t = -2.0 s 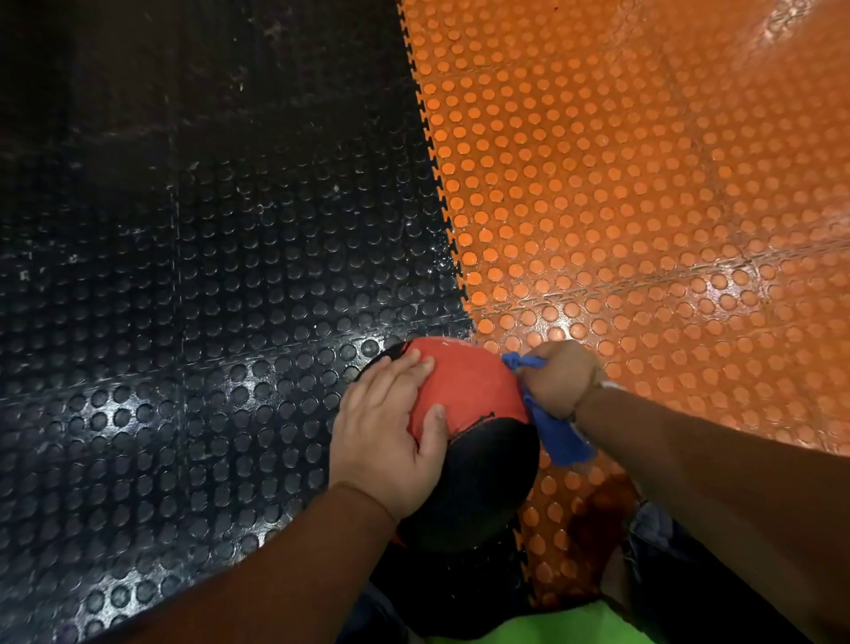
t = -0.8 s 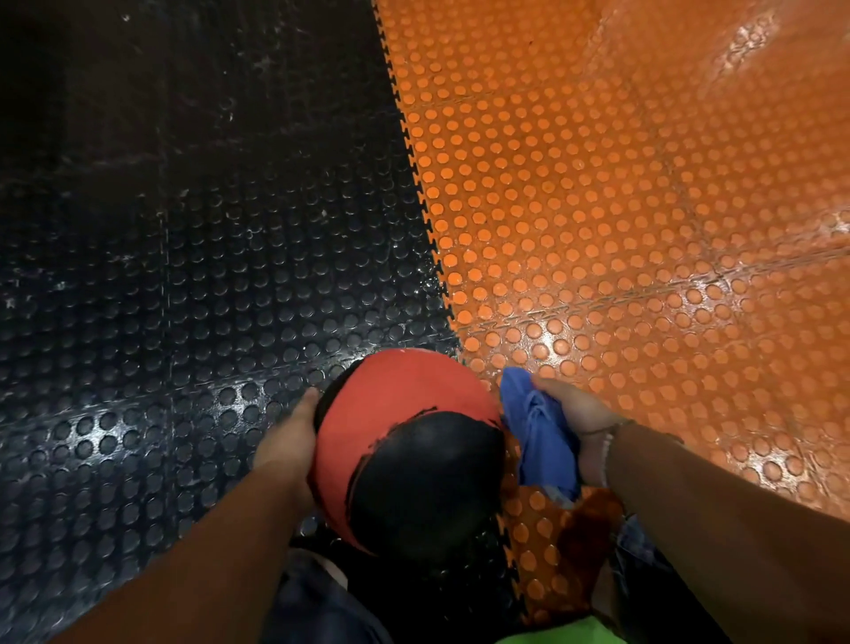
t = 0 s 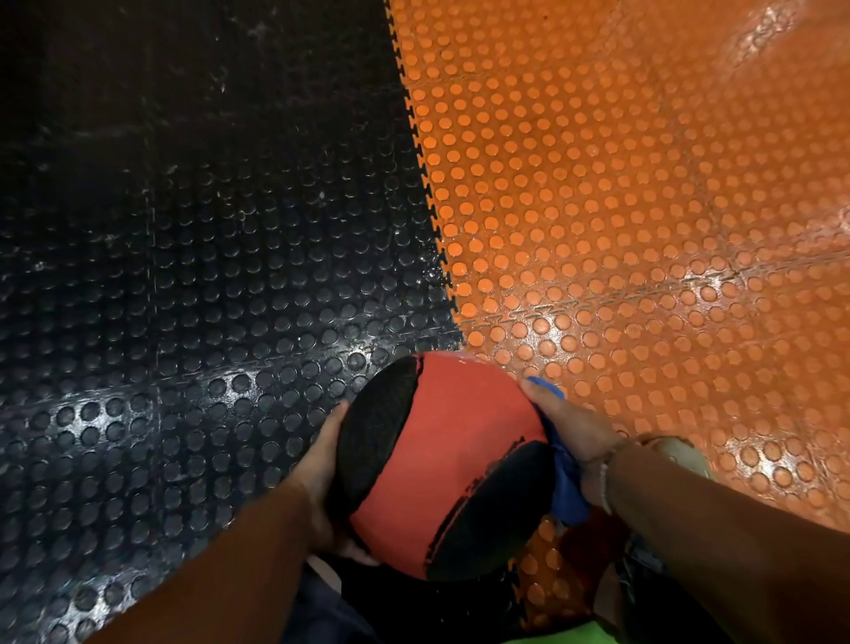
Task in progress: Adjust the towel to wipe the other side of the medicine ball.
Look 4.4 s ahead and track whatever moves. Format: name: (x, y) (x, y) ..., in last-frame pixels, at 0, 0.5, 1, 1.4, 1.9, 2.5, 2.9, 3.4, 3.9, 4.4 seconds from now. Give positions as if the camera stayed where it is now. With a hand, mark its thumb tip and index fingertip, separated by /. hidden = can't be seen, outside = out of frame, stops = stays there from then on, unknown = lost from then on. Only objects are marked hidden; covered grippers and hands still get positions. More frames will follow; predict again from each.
red and black medicine ball: (444, 465) (446, 452) (433, 449) (436, 445) (422, 443) (418, 440) (407, 436) (424, 436) (437, 425) (430, 439)
blue towel: (560, 458) (557, 454) (459, 421) (460, 394) (460, 404) (490, 372) (452, 388) (490, 374) (517, 384) (545, 432)
left hand: (357, 397)/(403, 464) (372, 397)/(376, 406) (396, 402)/(367, 354) (388, 368)/(377, 339) (379, 376)/(375, 338) (360, 364)/(367, 336) (345, 360)/(355, 334) (382, 353)/(385, 327) (391, 335)/(390, 310) (388, 367)/(388, 331)
right hand: (510, 383)/(514, 409) (543, 377)/(533, 401) (434, 448)/(429, 410) (439, 396)/(433, 383) (436, 420)/(430, 402) (466, 361)/(463, 353) (427, 388)/(423, 378) (462, 372)/(459, 359) (501, 323)/(492, 335) (517, 364)/(510, 381)

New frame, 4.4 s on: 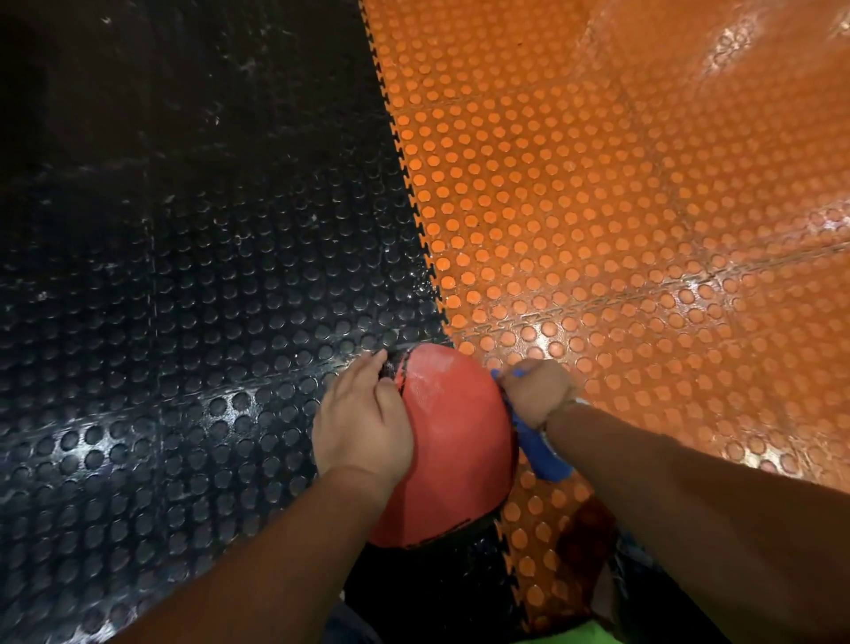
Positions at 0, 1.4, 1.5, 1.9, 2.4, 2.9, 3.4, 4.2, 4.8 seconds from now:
red and black medicine ball: (422, 445) (430, 455) (423, 457) (419, 452) (433, 461) (437, 456) (428, 455) stops
blue towel: (534, 434) (472, 378) (444, 408) (483, 398) (500, 393) (475, 389) (479, 387) (448, 384) (463, 419)
left hand: (380, 378)/(380, 344) (409, 393)/(413, 358) (401, 394)/(408, 361) (361, 395)/(344, 366) (394, 408)/(382, 371) (396, 401)/(386, 364) (379, 392)/(377, 359) (386, 382)/(382, 358) (383, 372)/(384, 346)
right hand: (504, 370)/(499, 387) (455, 370)/(447, 369) (420, 417)/(415, 414) (444, 340)/(447, 312) (476, 343)/(477, 340) (456, 343)/(449, 339) (466, 352)/(451, 341) (415, 358)/(430, 362) (421, 406)/(424, 395)

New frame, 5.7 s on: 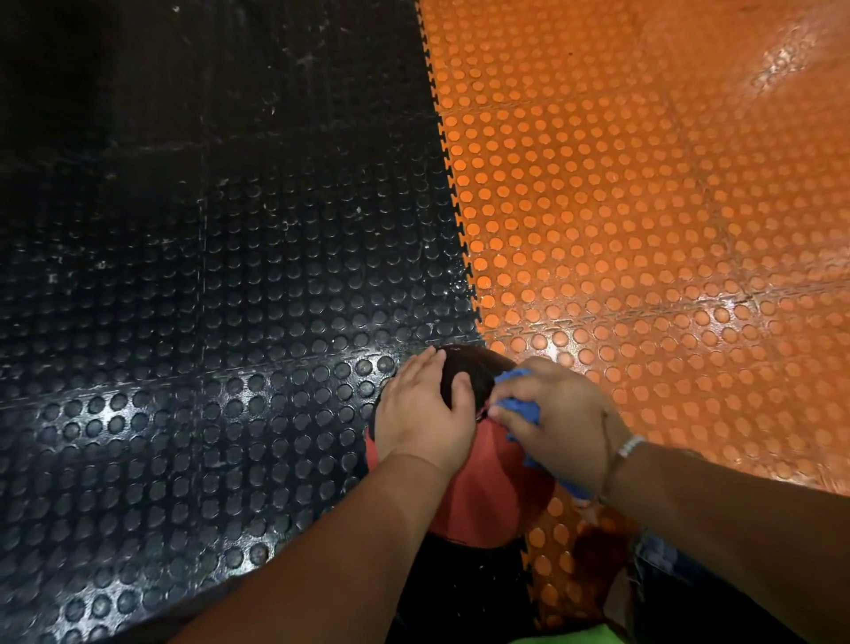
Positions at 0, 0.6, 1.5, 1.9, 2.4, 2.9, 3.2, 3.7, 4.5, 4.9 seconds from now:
red and black medicine ball: (464, 447) (467, 449) (475, 417) (473, 416) (478, 426) (481, 477) (478, 488) (491, 510) (492, 434) (501, 441)
blue towel: (523, 414) (551, 412) (532, 410) (529, 396) (553, 385) (577, 455) (532, 412) (601, 470) (588, 396) (576, 399)
left hand: (461, 376)/(440, 344) (465, 379)/(448, 347) (441, 330)/(437, 329) (432, 331)/(429, 328) (437, 348)/(426, 336) (437, 410)/(407, 398) (420, 426)/(392, 411) (414, 428)/(446, 502) (410, 397)/(443, 428) (491, 372)/(469, 338)
right hand: (488, 406)/(486, 404) (521, 351)/(519, 361) (517, 401)/(508, 385) (512, 420)/(505, 399) (536, 370)/(524, 357) (551, 388)/(563, 379) (518, 405)/(512, 395) (585, 422)/(583, 448) (554, 348)/(553, 355) (561, 348)/(566, 318)

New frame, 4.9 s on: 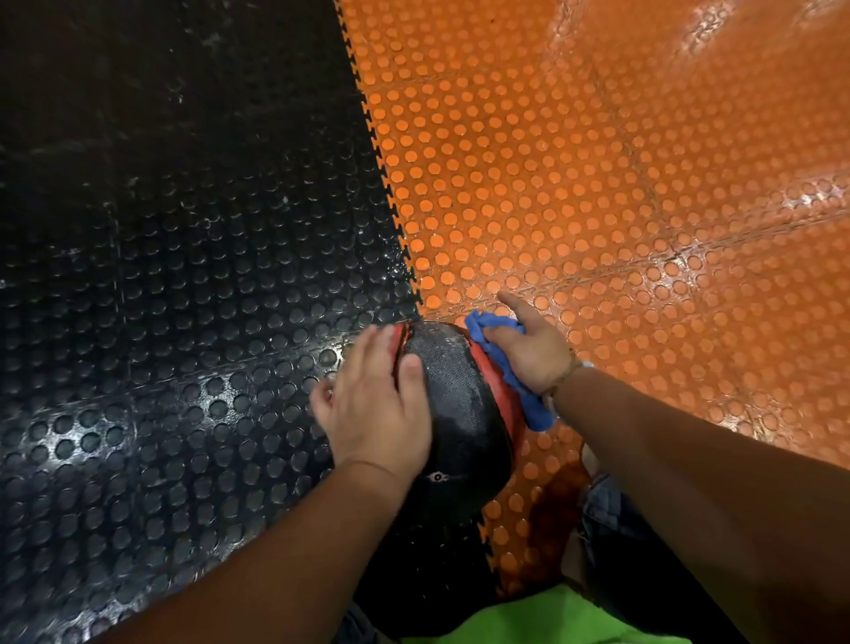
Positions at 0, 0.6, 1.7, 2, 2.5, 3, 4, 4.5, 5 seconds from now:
red and black medicine ball: (428, 422) (412, 416) (417, 424) (412, 425) (425, 423) (442, 415) (446, 401) (454, 375) (448, 373)
blue towel: (509, 370) (427, 353) (488, 369) (498, 391) (512, 390) (477, 340) (474, 349) (499, 305) (456, 306)
left hand: (407, 355)/(392, 322) (402, 359)/(394, 323) (398, 361)/(400, 327) (415, 359)/(397, 315) (464, 451)/(407, 328) (497, 418)/(420, 310) (468, 444)/(410, 302) (496, 391)/(401, 286) (478, 367)/(390, 284)
right hand: (489, 322)/(494, 291) (427, 344)/(410, 343) (488, 336)/(471, 327) (492, 342)/(483, 341) (501, 336)/(491, 341) (474, 340)/(469, 327) (464, 349)/(458, 326) (508, 281)/(501, 271) (469, 321)/(440, 305)

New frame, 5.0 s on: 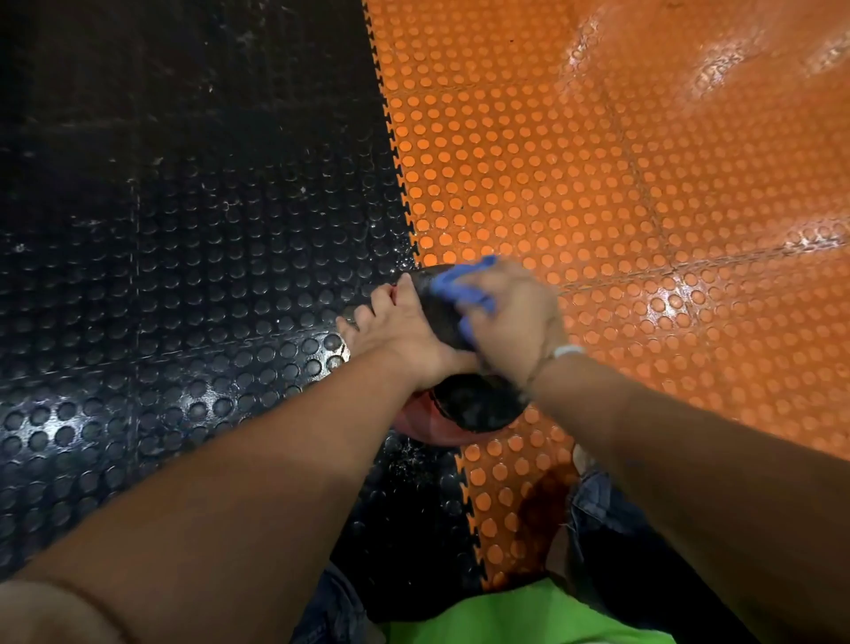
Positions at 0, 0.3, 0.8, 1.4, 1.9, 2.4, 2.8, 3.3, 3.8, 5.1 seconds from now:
red and black medicine ball: (452, 356) (455, 355) (457, 341) (445, 317) (439, 311) (459, 309) (469, 310) (469, 311) (446, 318) (439, 316)
blue towel: (465, 291) (536, 326) (529, 315) (473, 264) (479, 286) (510, 295) (537, 305) (522, 310) (542, 343) (490, 292)
left hand: (481, 351)/(402, 269) (498, 360)/(405, 272) (466, 379)/(452, 247) (466, 309)/(385, 255) (471, 343)/(427, 219) (505, 337)/(460, 216) (528, 340)/(493, 215) (522, 341)/(485, 217) (484, 334)/(409, 232) (438, 245)/(449, 213)
right hand: (476, 305)/(449, 289) (540, 285)/(528, 280) (495, 271)/(493, 259) (464, 261)/(460, 245) (472, 294)/(466, 280) (504, 254)/(506, 246) (531, 256)/(526, 258) (507, 275)/(509, 264) (535, 290)/(538, 294) (477, 240)/(469, 236)

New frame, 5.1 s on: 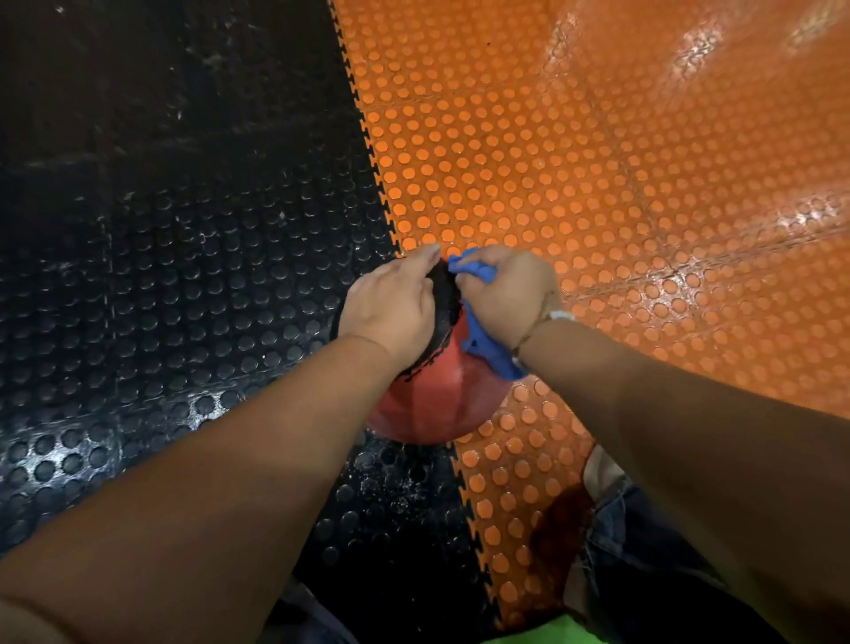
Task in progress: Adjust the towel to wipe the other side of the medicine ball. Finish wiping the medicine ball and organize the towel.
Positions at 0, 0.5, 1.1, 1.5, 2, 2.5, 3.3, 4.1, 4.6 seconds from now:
red and black medicine ball: (429, 351) (423, 354) (421, 359) (415, 350) (408, 357) (407, 355) stops
blue towel: (482, 321) (489, 326) (470, 322) (536, 319) (451, 314) (494, 319) (462, 322) (473, 327) (474, 324)
left hand: (422, 276)/(432, 239) (430, 277)/(419, 233) (427, 284)/(405, 236) (395, 279)/(382, 233) (388, 289)/(394, 260) (386, 287)/(383, 260) (393, 275)/(400, 253) (395, 277)/(385, 254) (384, 267)/(377, 248)
right hand: (464, 267)/(455, 262) (465, 267)/(455, 258) (448, 294)/(427, 289) (513, 291)/(504, 244) (440, 291)/(437, 258) (489, 285)/(484, 264) (443, 286)/(443, 266) (455, 288)/(451, 268) (454, 291)/(443, 276)

